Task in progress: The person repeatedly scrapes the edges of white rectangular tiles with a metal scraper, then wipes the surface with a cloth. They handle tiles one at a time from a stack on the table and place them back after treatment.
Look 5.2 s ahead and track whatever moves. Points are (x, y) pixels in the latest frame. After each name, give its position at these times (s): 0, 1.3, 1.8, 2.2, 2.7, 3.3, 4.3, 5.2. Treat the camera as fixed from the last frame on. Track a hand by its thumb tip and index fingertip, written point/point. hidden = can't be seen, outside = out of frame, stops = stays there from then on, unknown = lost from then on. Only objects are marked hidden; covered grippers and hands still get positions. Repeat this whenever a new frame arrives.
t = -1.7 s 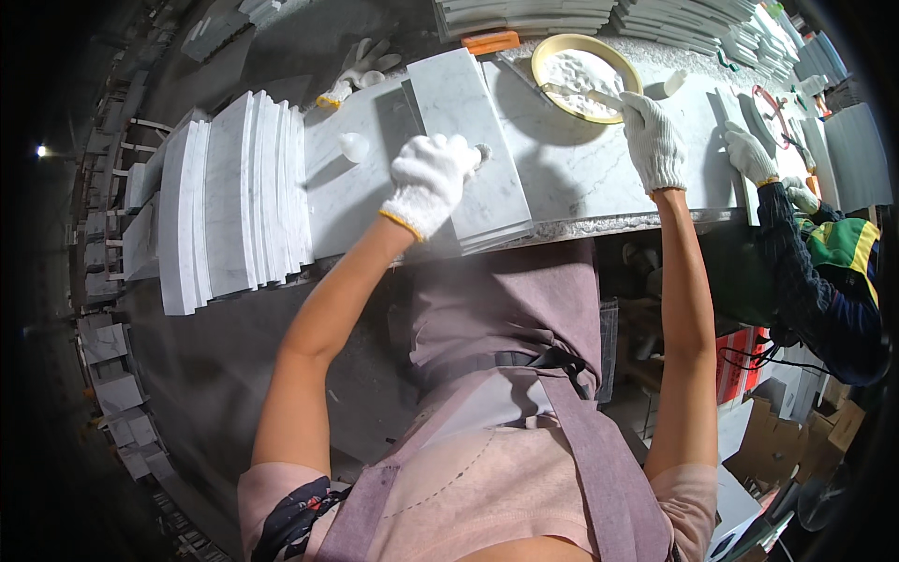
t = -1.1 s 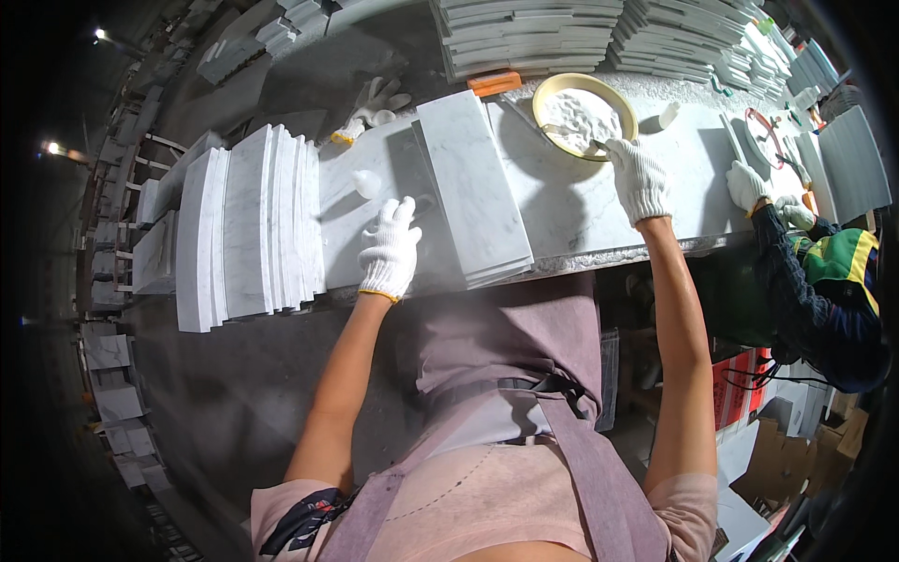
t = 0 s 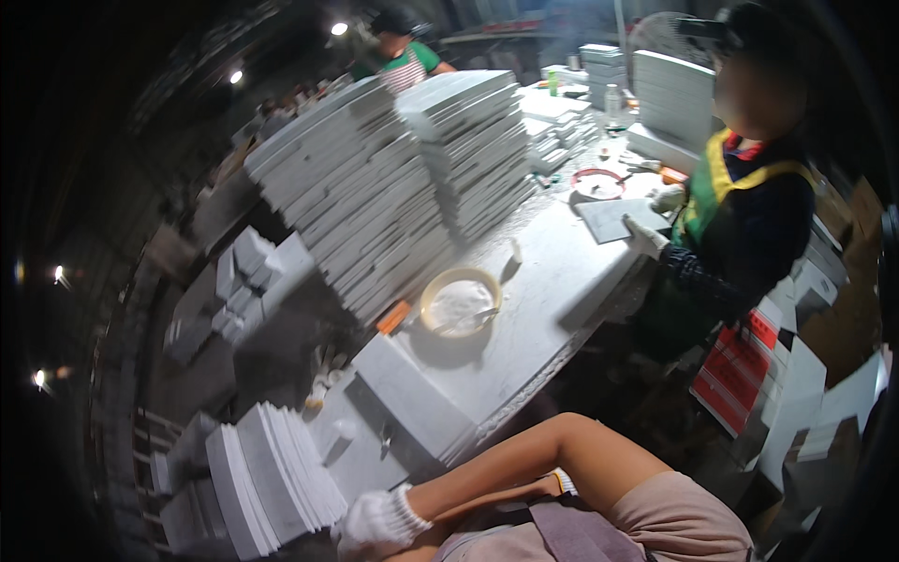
left hand: (488, 453)/(477, 444) (506, 465)/(498, 456) (511, 468)/(505, 460) (516, 472)/(510, 464) (521, 476)/(516, 467) (532, 482)/(530, 475) (406, 355)/(379, 345) (457, 430)/(437, 411)
right hand: outside/(354, 556) (474, 452)/(467, 443) (476, 456)/(468, 447) (481, 457)/(472, 446) (481, 459)/(472, 448) (503, 443)/(494, 428) (528, 457)/(525, 453) (530, 454)/(526, 450)

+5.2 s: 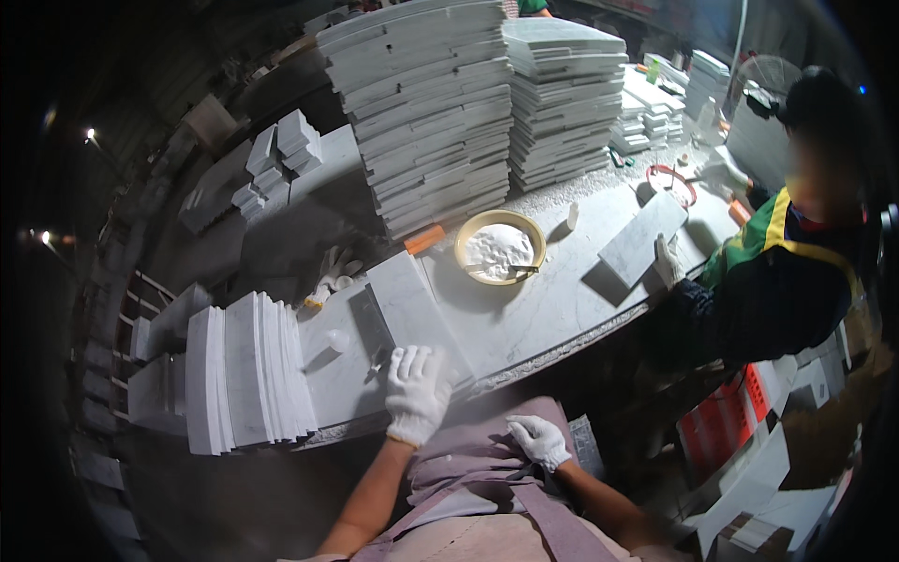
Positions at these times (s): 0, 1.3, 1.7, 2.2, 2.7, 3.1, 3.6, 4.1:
flat metal scraper blade: (445, 257) (445, 257) (445, 257) (445, 257) (445, 257) (441, 258) (470, 259) (462, 313)
left hand: (452, 378)/(439, 352) (449, 363)/(427, 337) (435, 327)/(418, 310) (441, 350)/(422, 326) (438, 329)/(430, 316) (472, 274)/(463, 269) (452, 273)/(451, 265) (454, 347)/(445, 325)
right hand: (512, 426)/(509, 420) (514, 427)/(512, 422) (516, 428)/(514, 419) (516, 427)/(514, 420) (513, 427)/(510, 422) (512, 426)/(510, 420) (510, 385)/(505, 382) (463, 333)/(455, 339)

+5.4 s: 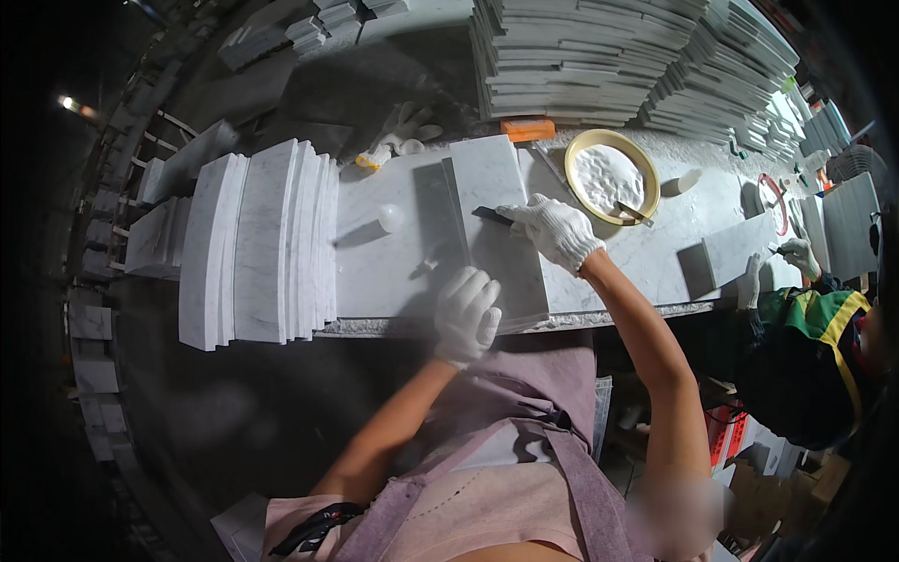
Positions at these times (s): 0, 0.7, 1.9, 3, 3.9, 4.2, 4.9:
flat metal scraper blade: (496, 216) (500, 219) (507, 206) (503, 210) (502, 227) (497, 258) (513, 254)
left hand: (502, 307)/(496, 288) (498, 312)/(494, 290) (502, 324)/(496, 296) (497, 321)/(493, 294) (500, 324)/(493, 296) (499, 323)/(492, 295) (479, 312)/(476, 288)
right hand: (524, 225)/(505, 211) (521, 230)/(503, 215) (521, 220)/(511, 201) (521, 228)/(517, 205) (528, 230)/(496, 214) (528, 258)/(499, 244) (539, 258)/(518, 241)

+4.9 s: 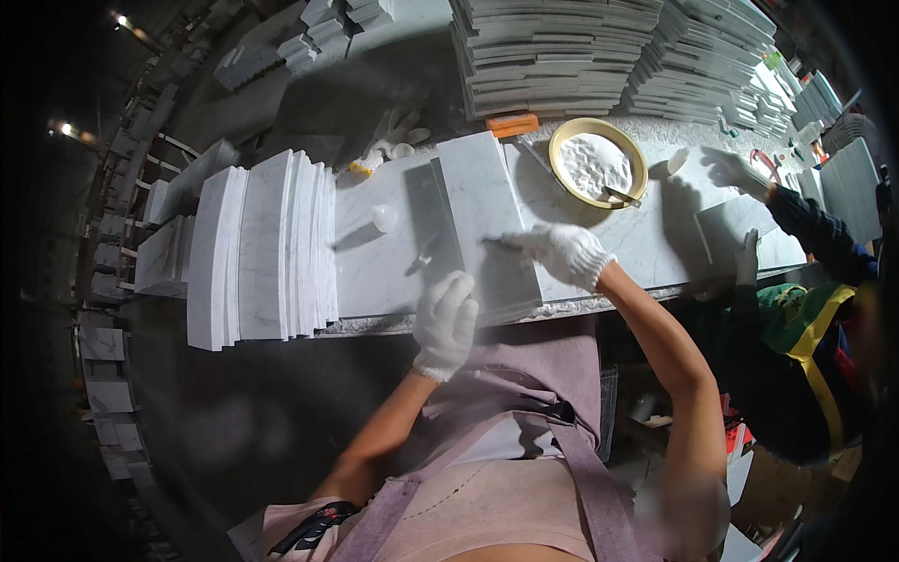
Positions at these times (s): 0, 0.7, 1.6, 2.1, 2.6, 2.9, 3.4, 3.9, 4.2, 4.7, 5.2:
flat metal scraper blade: (503, 244) (482, 224) (501, 269) (575, 325) (566, 347) (600, 341) (616, 346) (604, 313) (609, 330) (589, 331) (550, 298)
left hand: (472, 302)/(467, 278) (467, 300)/(464, 278) (457, 291)/(453, 269) (508, 281)/(508, 249) (510, 358)/(508, 329) (511, 305)/(509, 270) (504, 210)/(494, 173) (546, 379)/(541, 347) (506, 274)/(499, 246) (511, 291)/(499, 252) (492, 369)/(493, 348)
right hand: (529, 247)/(507, 232) (504, 219)/(481, 216) (530, 273)/(501, 263) (585, 346)/(583, 309) (580, 368)/(578, 337) (606, 373)/(596, 343) (619, 379)/(611, 349) (622, 344)/(597, 318) (623, 358)/(604, 332) (603, 360)/(587, 336) (559, 326)/(556, 299)

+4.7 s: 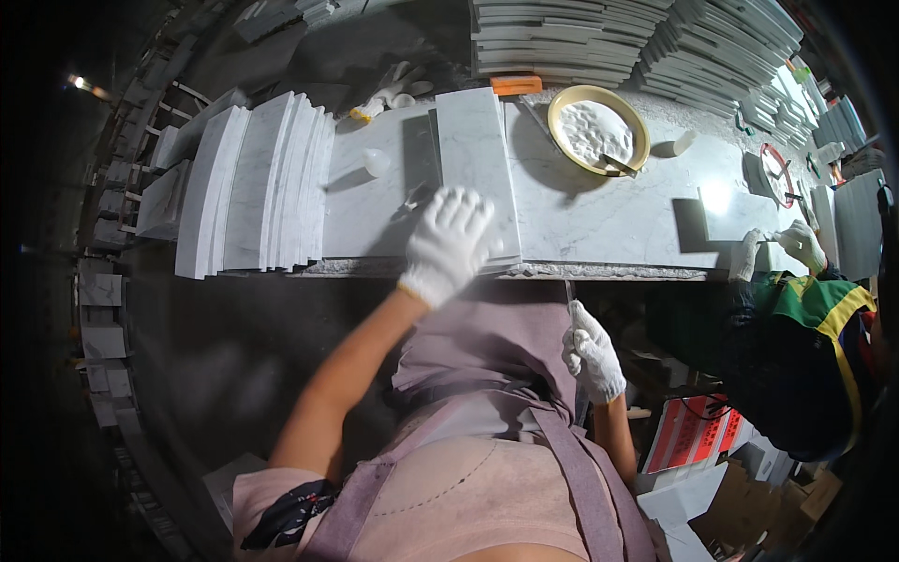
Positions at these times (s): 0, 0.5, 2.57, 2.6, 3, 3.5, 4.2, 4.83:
flat metal scraper blade: (570, 298) (533, 257) (529, 249) (529, 249) (517, 253) (522, 250) (527, 233) (536, 152)
left hand: (493, 245)/(485, 204) (464, 322)/(467, 300) (496, 287)/(496, 255) (494, 286)/(496, 255) (476, 277)/(490, 253) (478, 280)/(494, 254) (489, 275)/(500, 256) (490, 275)/(496, 256)
right hand: (581, 329)/(569, 304) (537, 285)/(540, 260) (537, 278)/(535, 255) (538, 278)/(536, 254) (530, 278)/(528, 255) (529, 277)/(528, 253) (535, 258)/(537, 233) (561, 190)/(559, 166)

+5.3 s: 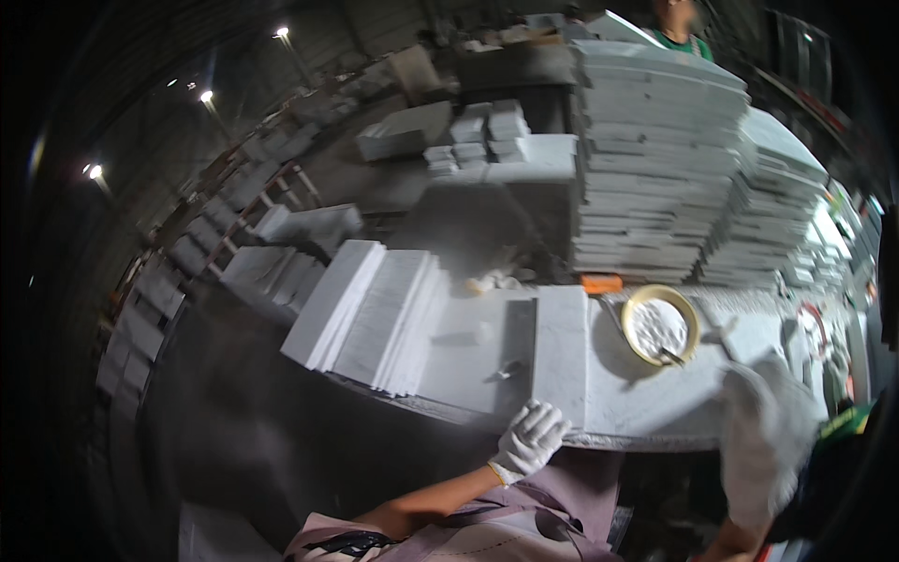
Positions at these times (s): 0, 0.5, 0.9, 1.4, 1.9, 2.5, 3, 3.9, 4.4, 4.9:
flat metal scraper blade: (728, 351) (677, 394) (649, 414) (623, 430) (599, 366) (567, 319) (560, 351) (556, 433) (611, 413) (564, 406)
left hand: (549, 424)/(549, 423) (559, 434)/(569, 423) (559, 431)/(571, 415) (558, 427)/(564, 409) (573, 384)/(571, 356) (554, 444)/(558, 423) (551, 441)/(558, 423) (521, 441)/(524, 427) (523, 419)/(522, 410) (535, 412)/(522, 392)
right hand: (733, 405)/(735, 386) (776, 449)/(789, 418) (764, 450)/(771, 422) (628, 453)/(634, 434) (606, 387)/(607, 371) (582, 327)/(574, 317) (579, 357)/(569, 348) (581, 445)/(566, 431) (609, 428)/(604, 427) (575, 426)/(575, 418)

